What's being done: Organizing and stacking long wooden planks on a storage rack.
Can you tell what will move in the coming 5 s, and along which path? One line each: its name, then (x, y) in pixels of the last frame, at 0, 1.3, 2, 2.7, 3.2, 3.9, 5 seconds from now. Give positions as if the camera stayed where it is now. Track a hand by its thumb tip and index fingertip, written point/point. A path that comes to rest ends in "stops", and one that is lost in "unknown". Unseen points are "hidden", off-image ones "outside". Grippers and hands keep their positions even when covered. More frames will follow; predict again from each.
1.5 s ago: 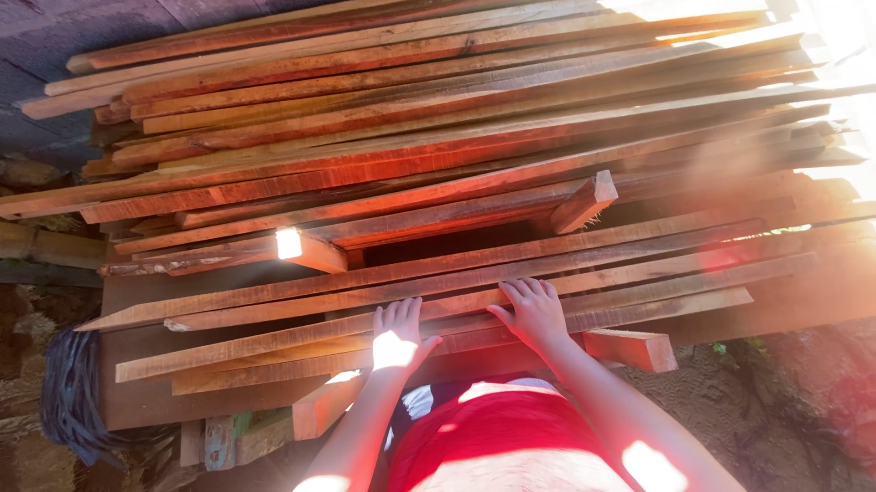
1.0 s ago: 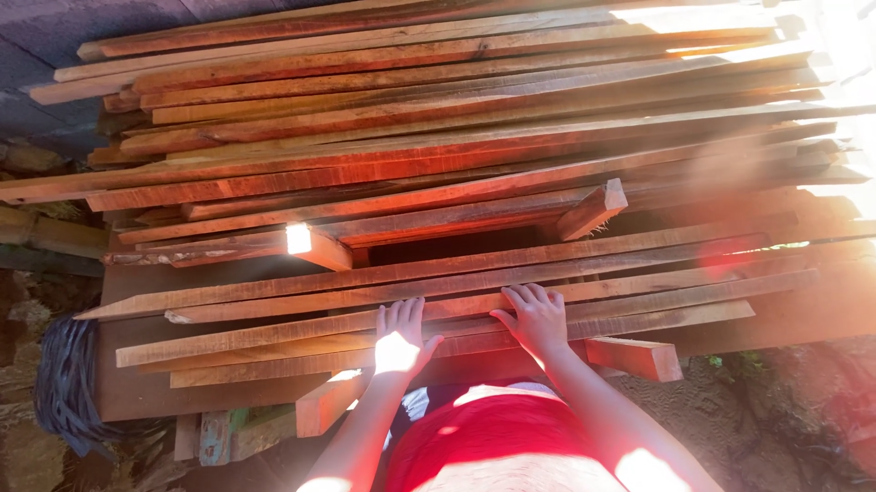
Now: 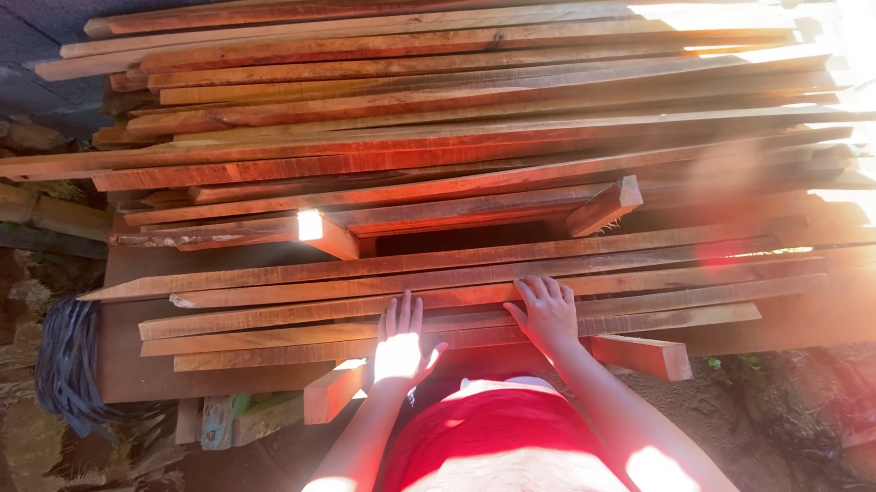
long square-ended wooden plank: (468, 295) (489, 296) (485, 294) (490, 284) (475, 290) stops
left hand: (444, 344)/(416, 299) (446, 345)/(424, 301) (447, 338)/(420, 297) (440, 323)/(418, 294) (440, 302)/(414, 270) (446, 313)/(420, 279) (446, 313)/(418, 269)
right hand: (508, 305)/(520, 281) (507, 311)/(512, 299) (499, 308)/(505, 294) (509, 293)/(511, 279) (500, 283)/(515, 262) (486, 294)/(507, 272) (494, 288)/(504, 264)

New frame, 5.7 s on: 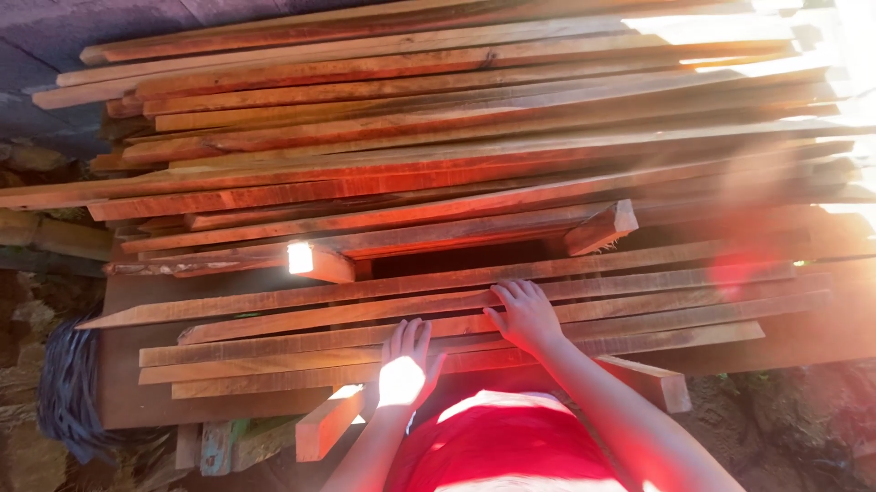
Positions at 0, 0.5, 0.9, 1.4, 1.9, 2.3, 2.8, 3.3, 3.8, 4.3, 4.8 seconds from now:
long wooden plank with a sharp pointed end: (450, 279) (450, 279) (450, 279) (450, 279) (450, 279) (450, 279) (455, 280) (458, 289) (457, 315) (466, 332) (472, 354)
left hand: (442, 356)/(426, 322) (444, 358)/(424, 322) (442, 358)/(424, 325) (442, 358)/(425, 325) (447, 375)/(435, 332) (441, 376)/(434, 335) (446, 327)/(425, 296) (445, 303)/(423, 283) (435, 332)/(425, 309) (439, 352)/(425, 324) (431, 374)/(426, 349)
right hand: (489, 310)/(496, 286) (491, 308)/(494, 287) (494, 310)/(489, 293) (483, 311)/(490, 296) (459, 328)/(485, 298) (455, 331)/(485, 303) (476, 285)/(494, 263) (477, 297)/(499, 276) (497, 322)/(498, 296) (489, 343)/(500, 324) (506, 370)/(502, 345)

